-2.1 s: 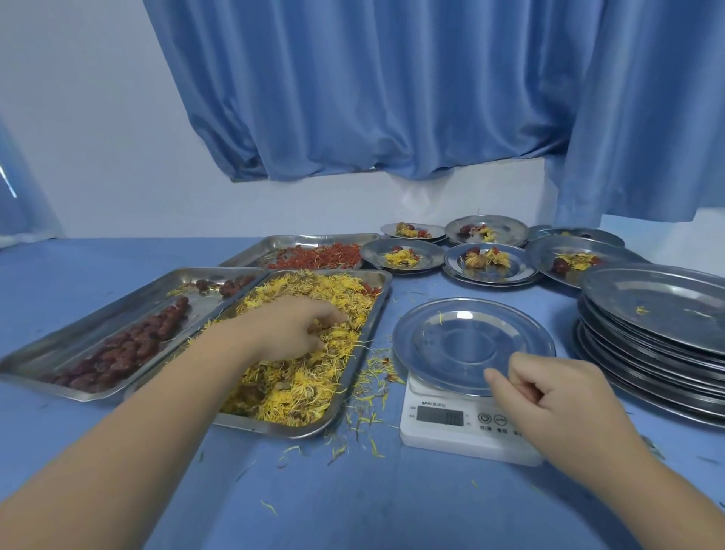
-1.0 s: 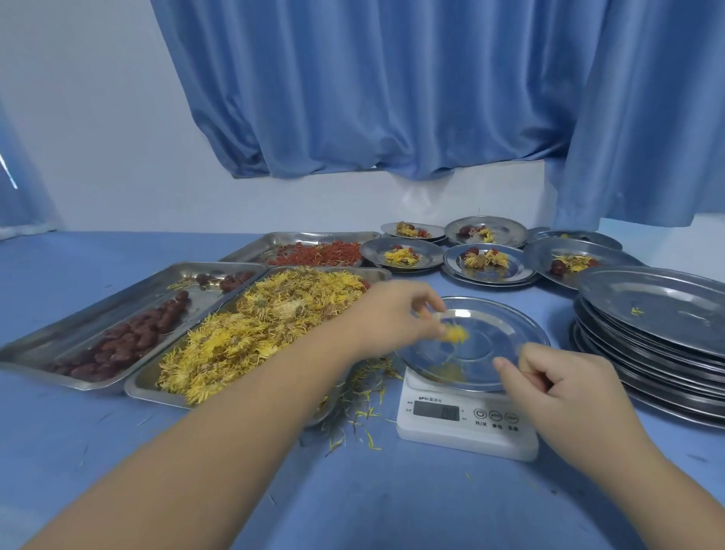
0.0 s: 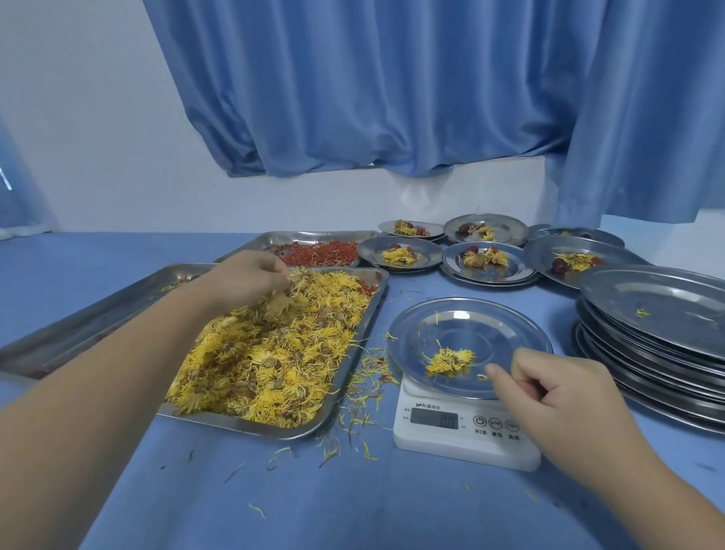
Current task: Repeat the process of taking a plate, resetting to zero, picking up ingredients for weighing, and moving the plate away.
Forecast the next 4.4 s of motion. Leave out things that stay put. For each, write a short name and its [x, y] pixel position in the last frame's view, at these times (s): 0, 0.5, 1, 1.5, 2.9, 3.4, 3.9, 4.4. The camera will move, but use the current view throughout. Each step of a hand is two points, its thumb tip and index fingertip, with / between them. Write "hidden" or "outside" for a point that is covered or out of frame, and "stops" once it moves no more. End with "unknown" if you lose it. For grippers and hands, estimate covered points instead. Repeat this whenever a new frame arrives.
pale yellow dried chrysanthemum: [281, 304] [393, 309] [452, 334] stops
dried red date: hidden hidden hidden hidden [261, 304] [410, 314] [427, 348] [427, 348]
left hand: [288, 281]/[287, 289] [400, 295]/[406, 301] [432, 301]/[439, 297] [273, 272]/[281, 274] [259, 299]/[270, 283] [422, 307]/[429, 301] [399, 288]/[402, 292] [327, 241]/[331, 246]
right hand: [487, 373]/[546, 401] [514, 356]/[576, 389] [509, 359]/[572, 395] [323, 363]/[340, 378] [403, 310]/[395, 323] [525, 302]/[530, 334] [511, 304]/[522, 339] [440, 240]/[443, 248]

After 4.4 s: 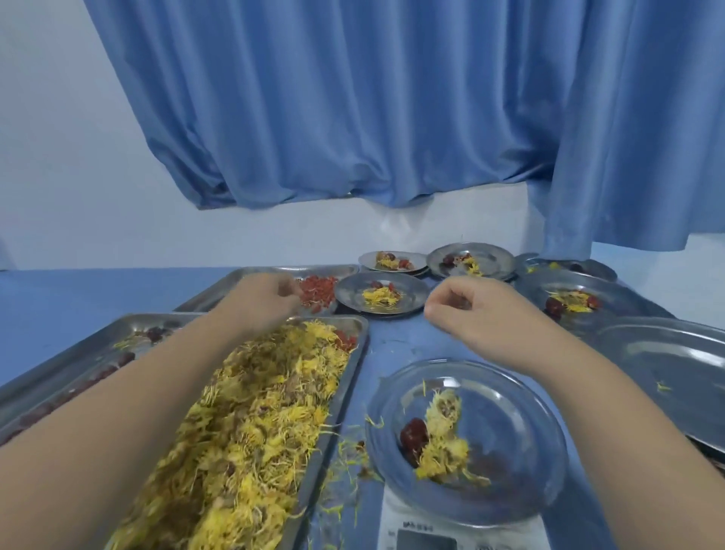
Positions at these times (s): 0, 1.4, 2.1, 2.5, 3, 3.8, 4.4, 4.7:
pinch of red goji berries: hidden hidden hidden hidden hidden [309, 295] [402, 333] [420, 389]
left hand: [295, 297]/[300, 302] [317, 308]/[311, 310] [291, 315]/[289, 318] [316, 321]/[308, 321] [306, 319]/[308, 322] [302, 296]/[307, 292] [399, 336]/[404, 326] [416, 384]/[434, 381]
right hand: [423, 306]/[427, 315] [447, 308]/[453, 325] [447, 310]/[455, 328] [445, 309]/[454, 328] [445, 307]/[454, 327] [437, 302]/[441, 321] [462, 238]/[458, 259] [489, 318]/[498, 350]

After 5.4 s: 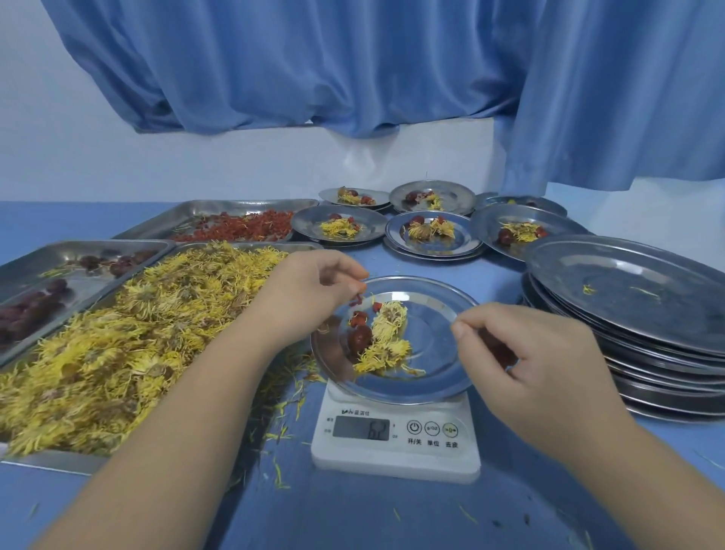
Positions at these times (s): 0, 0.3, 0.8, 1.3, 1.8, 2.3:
small round steel plate: [399, 339] [399, 339] [399, 339] [393, 293] [395, 207] [428, 223]
left hand: [357, 284]/[368, 276] [357, 289]/[366, 270] [323, 263]/[334, 261] [291, 226]/[300, 222] [260, 221]/[276, 219] [267, 220]/[282, 217]
right hand: [465, 323]/[461, 347] [474, 319]/[470, 341] [477, 345]/[490, 352] [467, 317]/[464, 308] [432, 231]/[429, 218] [454, 240]/[466, 238]

